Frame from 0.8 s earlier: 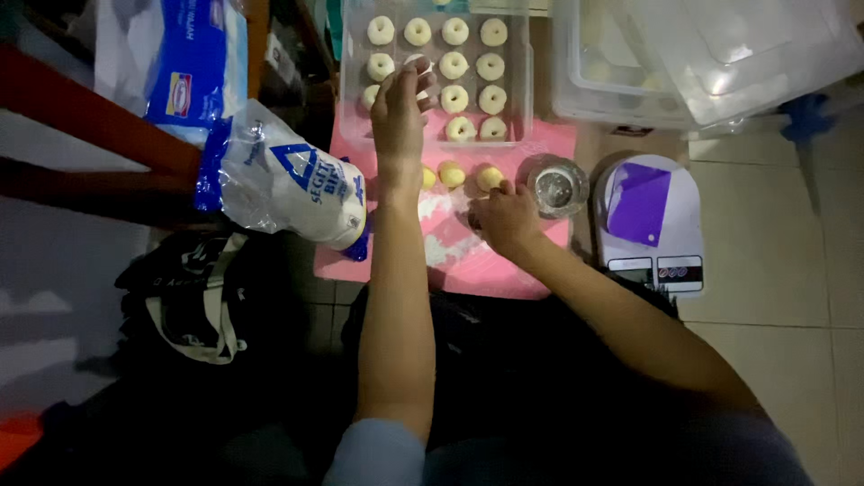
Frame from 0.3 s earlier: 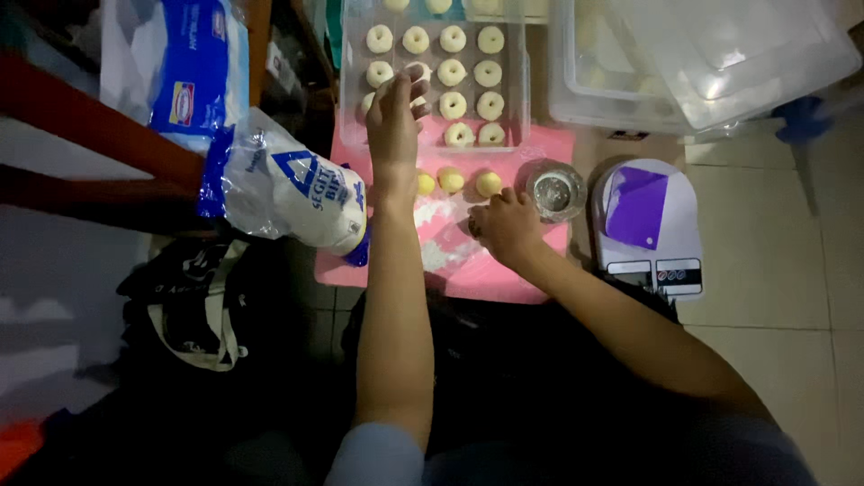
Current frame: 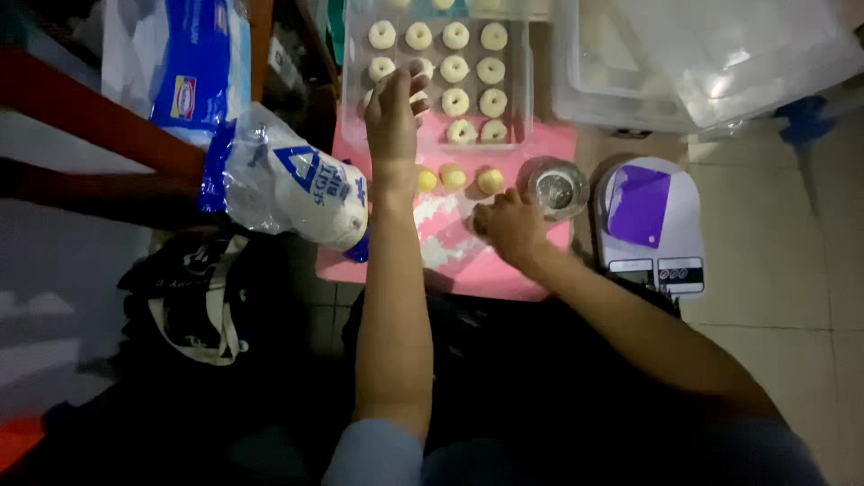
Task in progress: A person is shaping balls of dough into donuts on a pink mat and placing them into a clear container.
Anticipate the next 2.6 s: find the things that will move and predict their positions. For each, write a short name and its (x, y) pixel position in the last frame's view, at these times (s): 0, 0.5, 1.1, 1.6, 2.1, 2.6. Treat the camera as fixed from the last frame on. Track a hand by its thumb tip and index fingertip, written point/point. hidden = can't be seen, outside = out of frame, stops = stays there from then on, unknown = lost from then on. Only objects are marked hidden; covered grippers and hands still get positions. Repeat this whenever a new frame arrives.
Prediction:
small round dough cutter: (482, 221) (477, 223) (490, 192) (479, 220) (483, 208) (480, 222)
right hand: (486, 227)/(486, 214) (488, 221)/(482, 212) (490, 208)/(490, 176) (493, 220)/(481, 205) (482, 222)/(485, 193) (490, 224)/(481, 210)

